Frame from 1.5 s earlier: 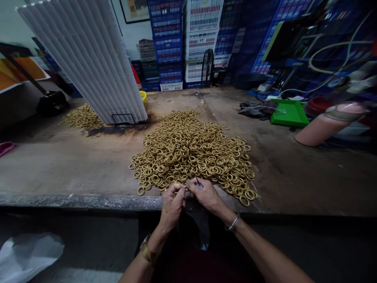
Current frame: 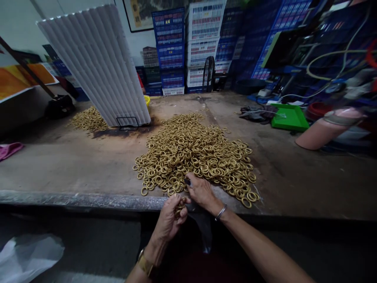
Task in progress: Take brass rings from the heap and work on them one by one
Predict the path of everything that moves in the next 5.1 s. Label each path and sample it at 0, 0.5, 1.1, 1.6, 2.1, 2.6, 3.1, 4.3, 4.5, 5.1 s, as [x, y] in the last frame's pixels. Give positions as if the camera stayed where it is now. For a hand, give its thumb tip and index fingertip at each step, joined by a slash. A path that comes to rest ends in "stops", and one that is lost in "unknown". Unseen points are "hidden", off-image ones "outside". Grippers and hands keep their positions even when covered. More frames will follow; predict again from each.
small dark hand tool: [188, 182] [202, 172] [199, 179] [199, 179] [199, 177] [189, 184] [193, 176] [193, 176] [193, 176] [190, 180]
bunch of brass rings: [178, 209] [180, 203] hidden hidden [181, 184] [179, 185] [178, 193] [174, 191] [172, 190] [169, 194]
brass ring: hidden [193, 181] [186, 183] [188, 181] [191, 179] [186, 180] [183, 183] [183, 184] [181, 184] [179, 186]
left hand: [180, 194]/[183, 200] [182, 187]/[182, 193] [187, 180]/[188, 182] [191, 182]/[191, 185] [189, 178]/[189, 183] [188, 180]/[187, 185] [179, 179]/[181, 185] [181, 183]/[181, 184] [180, 182]/[179, 184] [177, 187]/[178, 189]
right hand: [190, 185]/[186, 179] [192, 173]/[193, 176] [188, 181]/[190, 184] [189, 177]/[191, 183] [193, 176]/[192, 181] [192, 185]/[190, 186] [184, 178]/[184, 187] [185, 178]/[188, 186] [185, 178]/[186, 185] [181, 183]/[184, 187]

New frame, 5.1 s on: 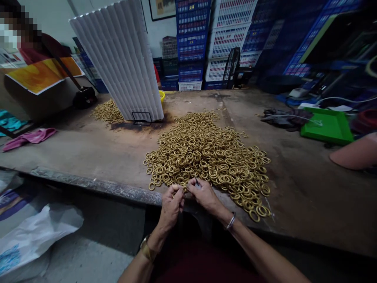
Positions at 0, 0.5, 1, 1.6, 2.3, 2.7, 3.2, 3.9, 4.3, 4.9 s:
small dark hand tool: [197, 184] [204, 190] [206, 191] [205, 203] [198, 210] [194, 209] [212, 195] [213, 198] [218, 194] [213, 196]
bunch of brass rings: [174, 194] [182, 198] [180, 203] [185, 212] [185, 211] [183, 213] hidden hidden hidden hidden
brass ring: [185, 188] [192, 193] [191, 198] [194, 205] [193, 205] [190, 206] hidden hidden hidden hidden
brass ring: hidden hidden hidden [208, 195] [208, 195] [208, 195] [207, 195] [204, 200] [206, 203] [202, 201]
left hand: [183, 189]/[184, 190] [191, 193]/[190, 196] [188, 198]/[188, 200] [194, 207]/[193, 210] [192, 206]/[191, 209] [193, 209]/[191, 213] [200, 230]/[195, 237] [203, 214]/[205, 208] [203, 205]/[207, 205] [198, 200]/[199, 204]
right hand: [187, 185]/[190, 190] [194, 190]/[195, 193] [194, 193]/[195, 197] [195, 202]/[196, 206] [199, 212]/[196, 213] [199, 211]/[194, 209] [210, 196]/[210, 191] [207, 197]/[206, 197] [206, 196]/[208, 200] [205, 196]/[204, 202]

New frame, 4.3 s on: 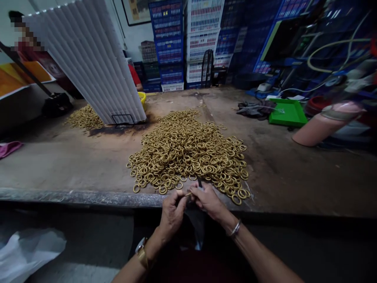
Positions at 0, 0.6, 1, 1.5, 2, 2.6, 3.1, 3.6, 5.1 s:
small dark hand tool: [200, 184] [197, 187] [187, 198] [180, 183] [184, 180] [186, 182] [191, 188] [188, 185] [181, 197]
brass ring: hidden hidden hidden hidden [183, 185] [181, 188] [178, 190] [179, 190] [175, 195]
left hand: [187, 198]/[191, 197] [181, 193]/[183, 198] [180, 194]/[182, 200] [171, 198]/[173, 197] [172, 190]/[174, 192] [176, 190]/[175, 191] [178, 190]/[178, 196] [179, 192]/[181, 198] [175, 194]/[174, 199]
right hand: [190, 188]/[192, 192] [189, 188]/[189, 194] [190, 199]/[186, 199] [181, 186]/[181, 181] [187, 185]/[186, 181] [187, 186]/[185, 182] [181, 188]/[181, 189] [179, 188]/[182, 193] [182, 200]/[179, 203]

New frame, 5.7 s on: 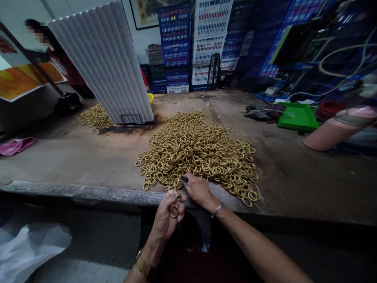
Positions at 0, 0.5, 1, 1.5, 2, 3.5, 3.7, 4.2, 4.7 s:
small dark hand tool: [185, 179] [198, 181] [199, 189] [199, 181] [200, 186] [193, 183] [195, 187] [197, 184] [199, 186]
bunch of brass rings: [174, 209] [177, 205] hidden hidden hidden [178, 202] hidden hidden hidden
brass ring: hidden [188, 182] [185, 190] [188, 191] [189, 192] hidden hidden hidden hidden
brass ring: hidden hidden hidden hidden hidden [186, 180] [187, 189] stops
left hand: [176, 196]/[178, 195] [179, 190]/[181, 193] [187, 190]/[187, 194] [186, 191]/[188, 197] [189, 192]/[189, 201] [180, 186]/[180, 188] [185, 186]/[186, 191] [187, 189]/[189, 192] [184, 187]/[184, 191]
right hand: [185, 182]/[185, 180] [189, 179]/[191, 183] [189, 189]/[189, 190] [190, 184]/[190, 191] [191, 185]/[191, 190] [191, 185]/[189, 181] [190, 186]/[188, 186] [188, 183]/[190, 191] [191, 184]/[190, 190]

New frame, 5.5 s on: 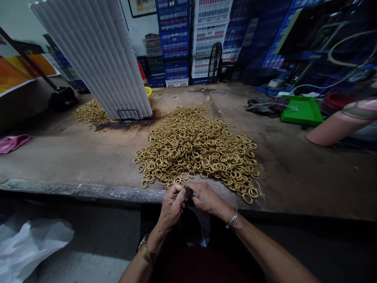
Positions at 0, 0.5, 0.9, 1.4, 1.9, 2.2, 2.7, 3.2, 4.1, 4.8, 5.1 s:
small dark hand tool: [190, 192] [184, 176] [185, 175] [193, 187] [198, 182] [197, 182] [192, 193] [188, 179] [201, 177] [199, 180] [193, 191]
bunch of brass rings: hidden [176, 207] [175, 202] hidden hidden hidden hidden [176, 213] [176, 193] stops
left hand: [186, 191]/[185, 198] [178, 190]/[182, 195] [175, 188]/[178, 191] [184, 186]/[186, 192] [186, 189]/[187, 195] [187, 188]/[189, 195] [187, 188]/[188, 195] [178, 196]/[181, 203] [183, 189]/[183, 184] [186, 188]/[187, 194] [185, 187]/[186, 193]
right hand: [191, 194]/[188, 196] [189, 180]/[186, 175] [191, 179]/[187, 175] [191, 187]/[190, 185] [190, 182]/[189, 188] [187, 184]/[190, 191] [193, 195]/[190, 197] [187, 182]/[187, 180] [191, 181]/[191, 179] [190, 181]/[191, 188] [191, 190]/[189, 194]

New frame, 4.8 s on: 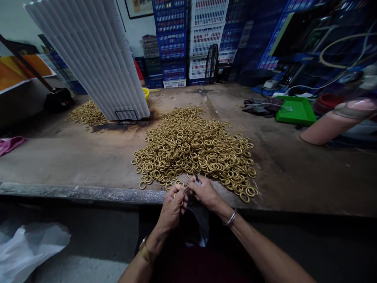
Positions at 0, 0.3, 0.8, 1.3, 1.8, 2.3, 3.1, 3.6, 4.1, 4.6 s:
small dark hand tool: [197, 180] [191, 190] [193, 181] [180, 179] [191, 183] [192, 182] [189, 181] [182, 182] [193, 184] [191, 181]
bunch of brass rings: [175, 195] [174, 194] [178, 212] hidden hidden hidden hidden hidden hidden hidden
brass ring: [186, 188] [185, 187] [192, 204] hidden hidden hidden hidden hidden hidden hidden
brass ring: hidden hidden [181, 185] [181, 186] [182, 185] [181, 186] [180, 194] hidden hidden hidden
left hand: [184, 188]/[185, 194] [183, 187]/[184, 193] [190, 204]/[190, 211] [199, 229]/[201, 222] [181, 190]/[180, 187] [183, 189]/[184, 195] [181, 193]/[183, 197] [166, 189]/[170, 193] [181, 189]/[182, 189] [182, 190]/[184, 195]
right hand: [188, 181]/[190, 187] [189, 190]/[187, 194] [194, 186]/[190, 181] [181, 182]/[180, 180] [183, 185]/[183, 187] [183, 185]/[185, 191] [193, 187]/[189, 183] [183, 186]/[183, 182] [185, 185]/[186, 187] [182, 184]/[184, 189]

